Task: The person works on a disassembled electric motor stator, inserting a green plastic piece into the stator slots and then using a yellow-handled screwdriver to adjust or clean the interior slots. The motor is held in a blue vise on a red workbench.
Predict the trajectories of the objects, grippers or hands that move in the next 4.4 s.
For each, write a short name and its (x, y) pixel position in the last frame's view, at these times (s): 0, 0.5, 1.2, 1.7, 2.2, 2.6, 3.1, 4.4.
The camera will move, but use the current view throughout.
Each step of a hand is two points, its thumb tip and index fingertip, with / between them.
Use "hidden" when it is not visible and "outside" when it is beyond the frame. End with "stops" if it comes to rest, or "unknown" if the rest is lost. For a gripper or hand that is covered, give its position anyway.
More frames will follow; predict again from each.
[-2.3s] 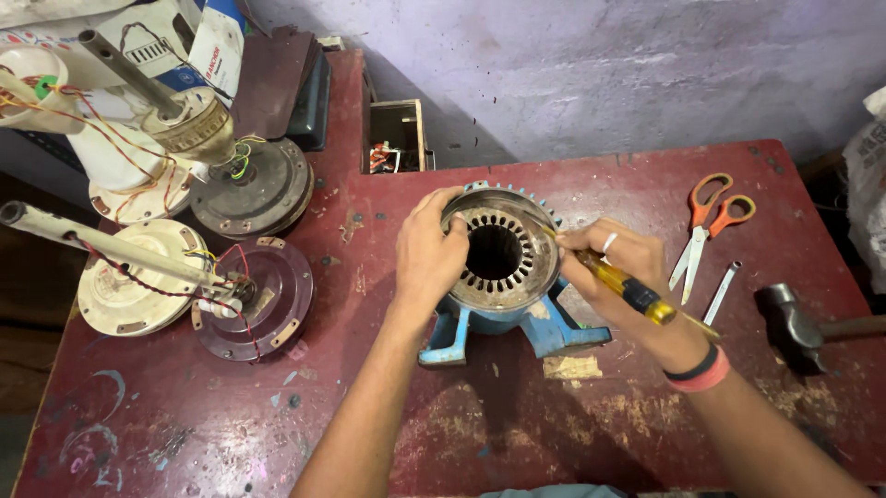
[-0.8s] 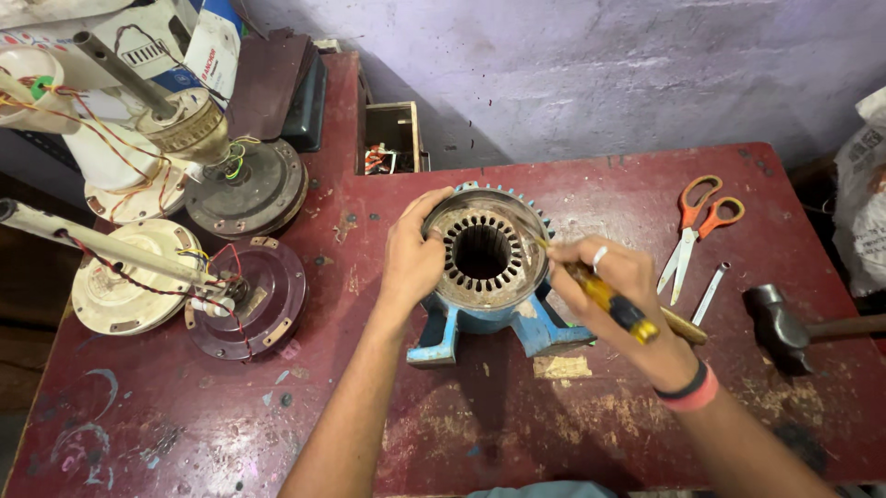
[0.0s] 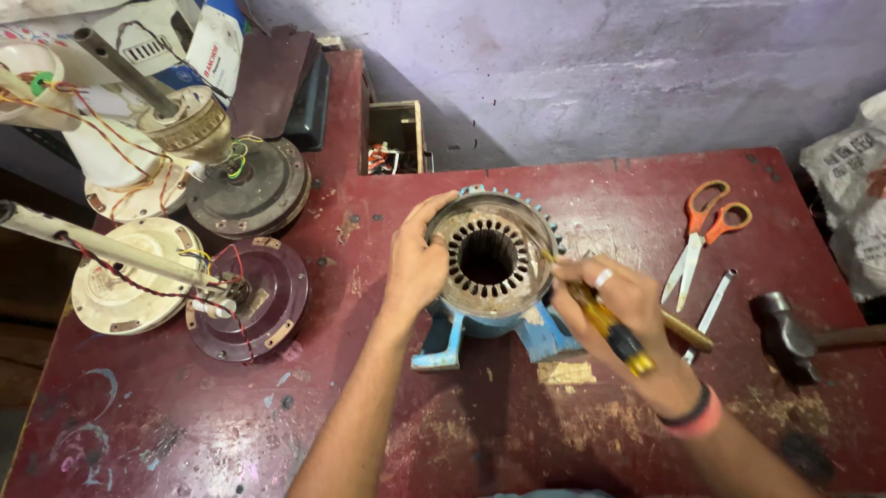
yellow-handled screwdriver with black tape: (592, 307) (588, 296) (584, 291) (582, 292) (607, 292) (602, 283) (610, 297) (597, 281)

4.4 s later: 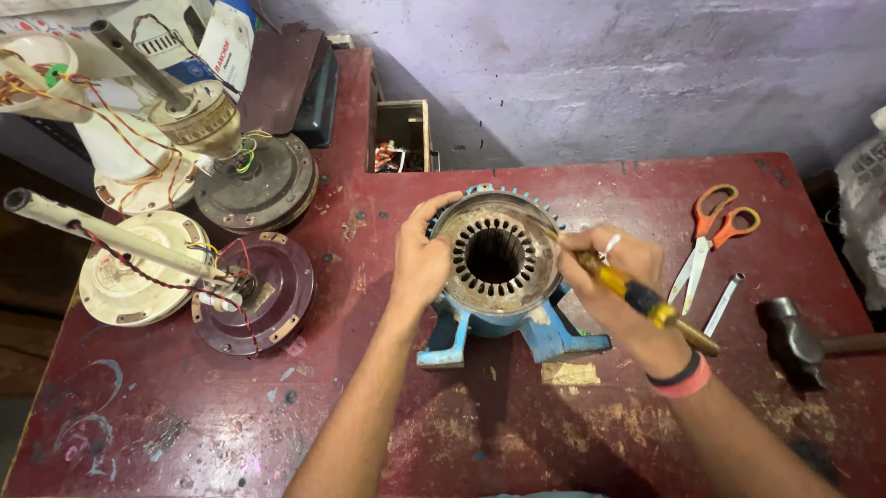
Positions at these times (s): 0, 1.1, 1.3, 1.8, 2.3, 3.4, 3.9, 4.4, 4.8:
yellow-handled screwdriver with black tape: (604, 274) (594, 281) (588, 267) (569, 282) (552, 276) (551, 284) (545, 284) (548, 281) (551, 292)
right hand: (564, 250)/(567, 243) (552, 248)/(555, 244) (546, 245)/(550, 240) (539, 251)/(542, 247) (519, 262)/(526, 255) (520, 260)/(528, 254) (512, 263)/(521, 258) (514, 258)/(526, 253) (521, 258)/(529, 255)

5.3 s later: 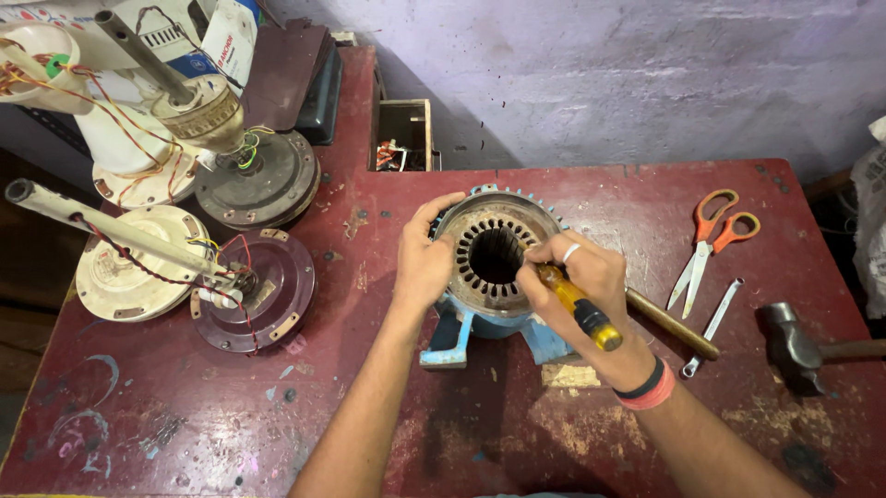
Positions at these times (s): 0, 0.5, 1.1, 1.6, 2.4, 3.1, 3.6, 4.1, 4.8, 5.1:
yellow-handled screwdriver with black tape: (562, 288) (571, 279) (617, 267) (600, 259) (600, 255) (586, 240) (586, 252) (599, 250) (533, 271) (518, 286)
right hand: (527, 260)/(535, 252) (535, 253)/(543, 247) (564, 247)/(571, 244) (557, 239)/(563, 234) (553, 237)/(562, 234) (537, 233)/(543, 230) (537, 239)/(547, 234) (539, 237)/(547, 231) (495, 259)/(504, 253) (490, 256)/(497, 256)

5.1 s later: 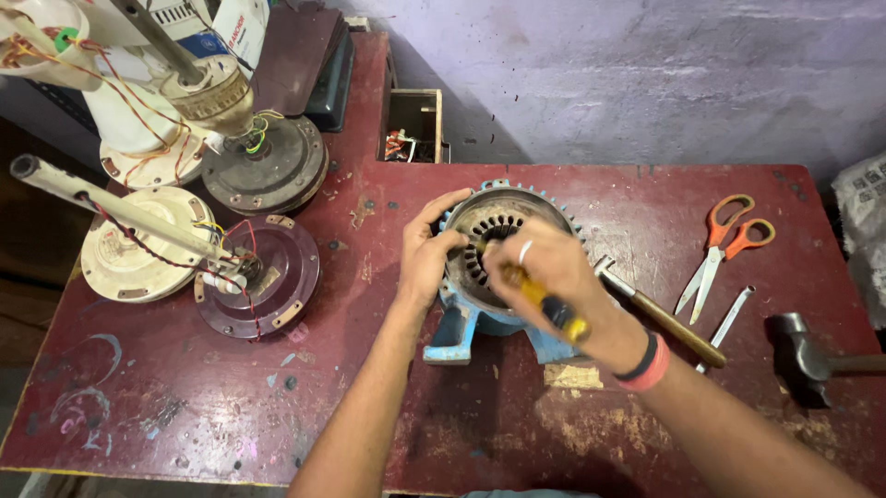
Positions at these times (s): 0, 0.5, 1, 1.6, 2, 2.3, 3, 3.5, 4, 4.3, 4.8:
yellow-handled screwdriver with black tape: (526, 285) (533, 269) (539, 264) (561, 194) (534, 152) (549, 154) (576, 204) (584, 271) (574, 287) (560, 297) (561, 292)
left hand: (459, 239)/(469, 194) (446, 218)/(462, 196) (447, 217)/(461, 197) (444, 217)/(458, 197) (445, 219)/(459, 197) (445, 219)/(460, 197) (445, 221)/(457, 199) (474, 240)/(478, 190) (506, 238)/(489, 186) (497, 229)/(488, 191) (490, 234)/(489, 190)
right hand: (498, 253)/(507, 253) (507, 245)/(506, 240) (509, 239)/(507, 232) (503, 205)/(509, 198) (488, 186)/(501, 178) (495, 183)/(506, 180) (526, 197)/(545, 201) (540, 244)/(544, 233) (531, 254)/(541, 247) (526, 262)/(537, 256) (527, 261)/(540, 251)

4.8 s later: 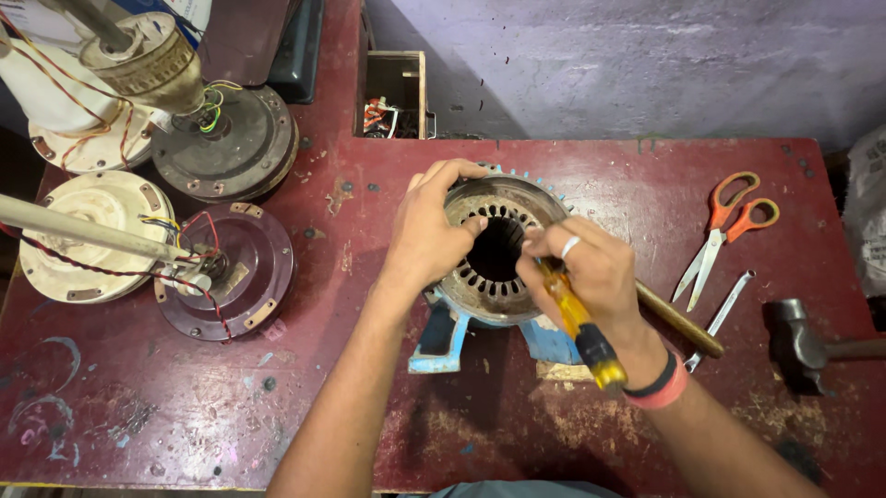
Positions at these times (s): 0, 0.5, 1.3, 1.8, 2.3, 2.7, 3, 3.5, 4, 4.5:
yellow-handled screwdriver with black tape: (563, 297) (567, 302) (571, 303) (576, 296) (594, 291) (588, 290) (588, 274) (594, 279) (594, 265) (578, 280)
right hand: (525, 260)/(540, 251) (525, 260)/(540, 255) (530, 250)/(542, 250) (531, 253)/(543, 246) (539, 242)/(550, 239) (537, 246)/(548, 239) (541, 241)/(552, 238) (541, 244)/(553, 235) (538, 242)/(552, 236) (529, 247)/(544, 239)

